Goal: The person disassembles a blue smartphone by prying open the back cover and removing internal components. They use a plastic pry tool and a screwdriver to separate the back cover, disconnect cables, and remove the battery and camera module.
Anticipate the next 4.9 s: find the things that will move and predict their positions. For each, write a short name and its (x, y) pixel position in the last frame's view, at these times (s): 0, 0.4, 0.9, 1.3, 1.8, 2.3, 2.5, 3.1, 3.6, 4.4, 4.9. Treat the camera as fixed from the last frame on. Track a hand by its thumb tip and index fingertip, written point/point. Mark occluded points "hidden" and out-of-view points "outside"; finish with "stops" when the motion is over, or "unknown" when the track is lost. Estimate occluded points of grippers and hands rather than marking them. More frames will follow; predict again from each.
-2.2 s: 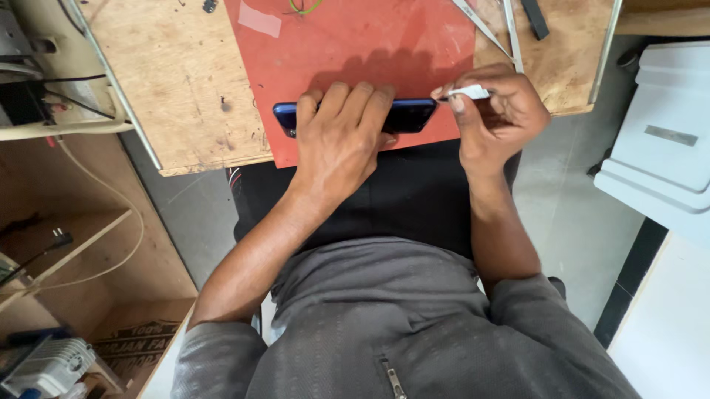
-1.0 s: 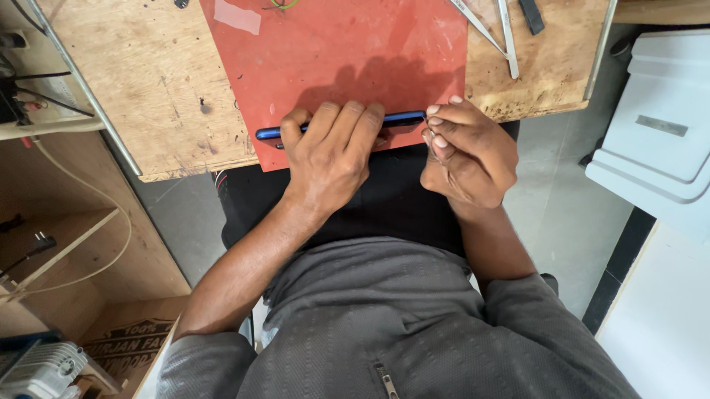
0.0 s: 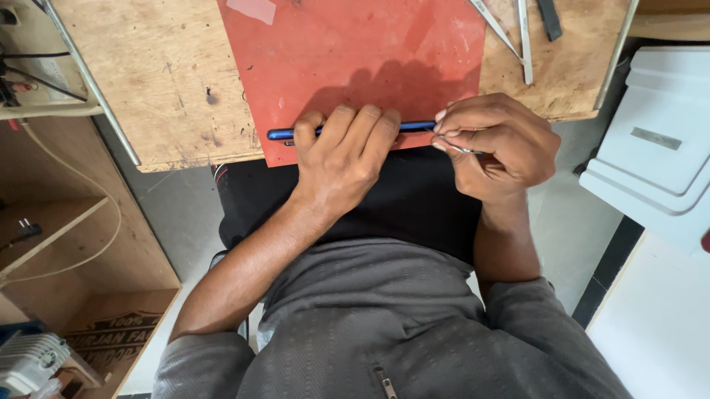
blue smartphone: (352, 132) (354, 134) (353, 142) (350, 140) (386, 122) (393, 126) (394, 129) (391, 128) (366, 87) (346, 88) (344, 90)
pry blade with white wrapped handle: (457, 146) (443, 147) (441, 160) (435, 163) (544, 105) (507, 96) (499, 99) (496, 100) (484, 89) (421, 80) (420, 83)
left hand: (394, 126)/(390, 109) (388, 128)/(391, 115) (394, 133)/(393, 121) (393, 129)/(391, 118) (393, 135)/(374, 106) (396, 151)/(375, 120) (397, 153)/(378, 125) (387, 143)/(366, 116) (369, 105)/(356, 66) (367, 99)/(355, 57) (366, 101)/(355, 59)
right hand: (428, 123)/(454, 135) (431, 120)/(459, 151) (425, 136)/(452, 164) (415, 143)/(446, 166) (522, 94)/(556, 94) (503, 94)/(528, 81) (497, 94)/(508, 94) (502, 89)/(500, 80) (474, 79)/(481, 75) (421, 81)/(423, 72) (422, 83)/(422, 72)

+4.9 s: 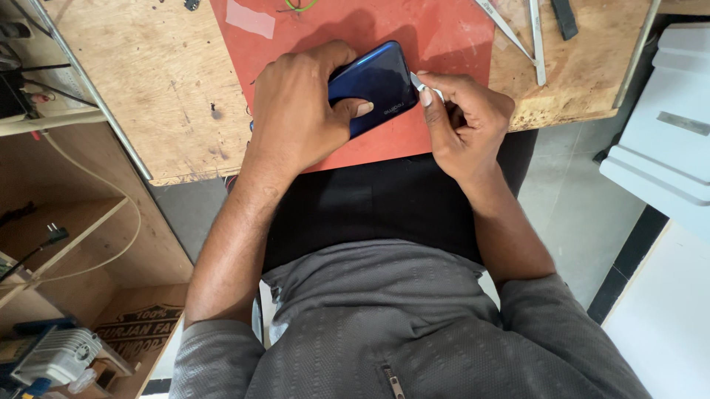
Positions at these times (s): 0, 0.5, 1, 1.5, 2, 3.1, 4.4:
pry blade with white wrapped handle: (424, 86) (425, 90) (424, 90) (424, 92) (418, 89) (435, 104) (433, 110)
right hand: (426, 86)/(426, 76) (427, 88)/(426, 80) (427, 88)/(426, 82) (428, 88)/(425, 84) (425, 89)/(429, 98) (433, 98)/(433, 99) (425, 103)/(425, 104)

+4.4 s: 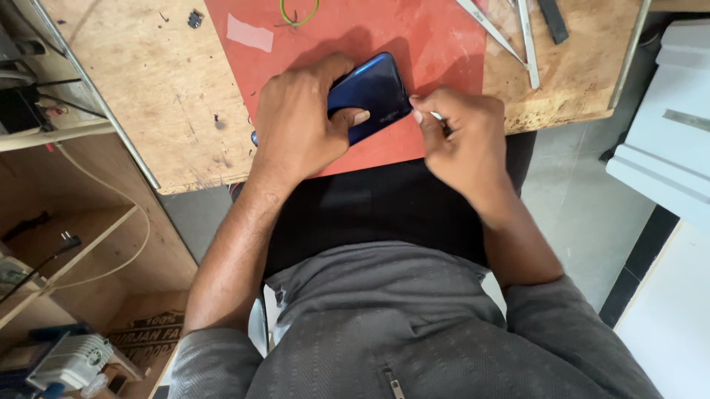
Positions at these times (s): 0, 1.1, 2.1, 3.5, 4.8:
blue smartphone: (342, 105) (338, 80) (316, 87) (306, 83) (305, 81)
pry blade with white wrapped handle: (428, 112) (440, 90) (301, 48) (274, 81) (282, 83)
left hand: (364, 115)/(349, 72) (320, 78)/(301, 48) (320, 91)/(315, 76) (329, 93)/(314, 71) (337, 98)/(319, 74)
right hand: (421, 106)/(420, 107) (441, 91)/(435, 85) (295, 49)/(312, 29) (271, 68)/(285, 79) (295, 74)/(282, 77)

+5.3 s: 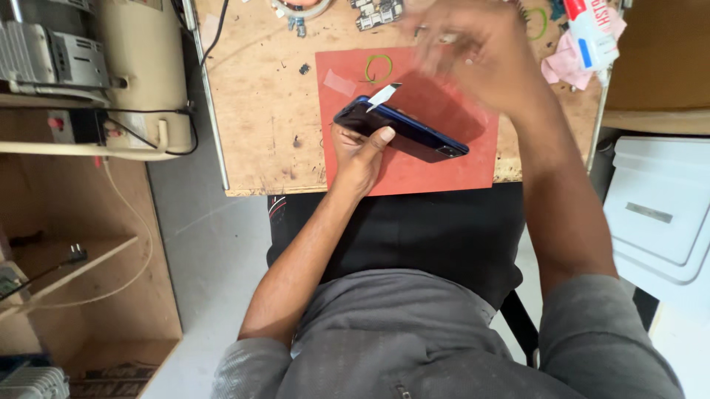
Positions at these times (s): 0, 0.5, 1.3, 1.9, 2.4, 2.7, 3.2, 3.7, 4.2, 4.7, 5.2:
blue smartphone: (402, 130) (398, 129) (400, 128) (378, 133) (394, 143) (409, 156) (415, 161) (422, 162) (422, 161) (428, 159) (429, 157)
pry blade with white wrapped handle: (382, 96) (375, 93) (377, 91) (441, 137) (441, 163) (435, 170) (433, 171) (433, 169) (459, 119) stops
left hand: (393, 130)/(386, 108) (388, 126)/(378, 109) (387, 128)/(380, 106) (395, 143)/(378, 108) (398, 159)/(408, 134) (412, 159)/(420, 142) (409, 160)/(416, 154) (410, 163)/(419, 156) (408, 161)/(420, 158) stops

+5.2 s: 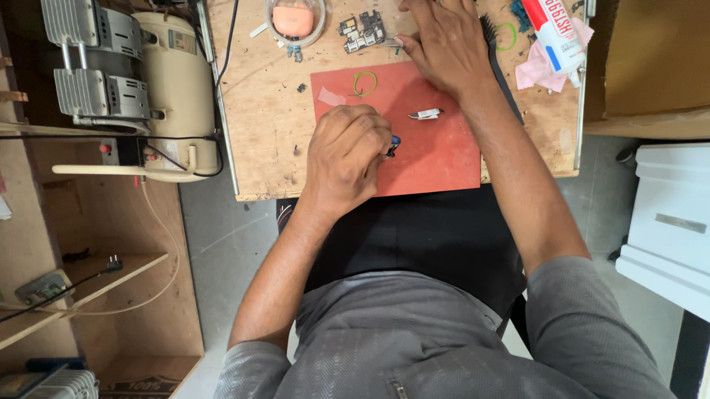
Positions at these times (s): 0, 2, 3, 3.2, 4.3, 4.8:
right hand: (402, 38)/(412, 10) (432, 17)/(446, 10) (433, 21)/(441, 7) unknown

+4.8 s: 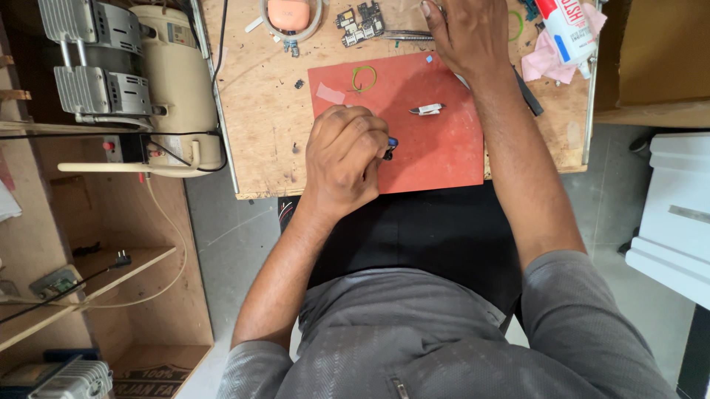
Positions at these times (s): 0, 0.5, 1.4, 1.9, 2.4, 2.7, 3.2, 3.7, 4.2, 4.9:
blue smartphone: (389, 146) (390, 147) (382, 165) (365, 151) (362, 149) (373, 156) (364, 161) (362, 165) (362, 166) (354, 167)
left hand: (378, 145)/(379, 146) (378, 148)/(380, 147) (394, 184)/(380, 160) (379, 179)/(364, 113) (381, 167)/(354, 105) (384, 176)/(363, 113) (380, 177)/(357, 119) (381, 181)/(354, 123) (378, 184)/(355, 127) (361, 177)/(339, 108)

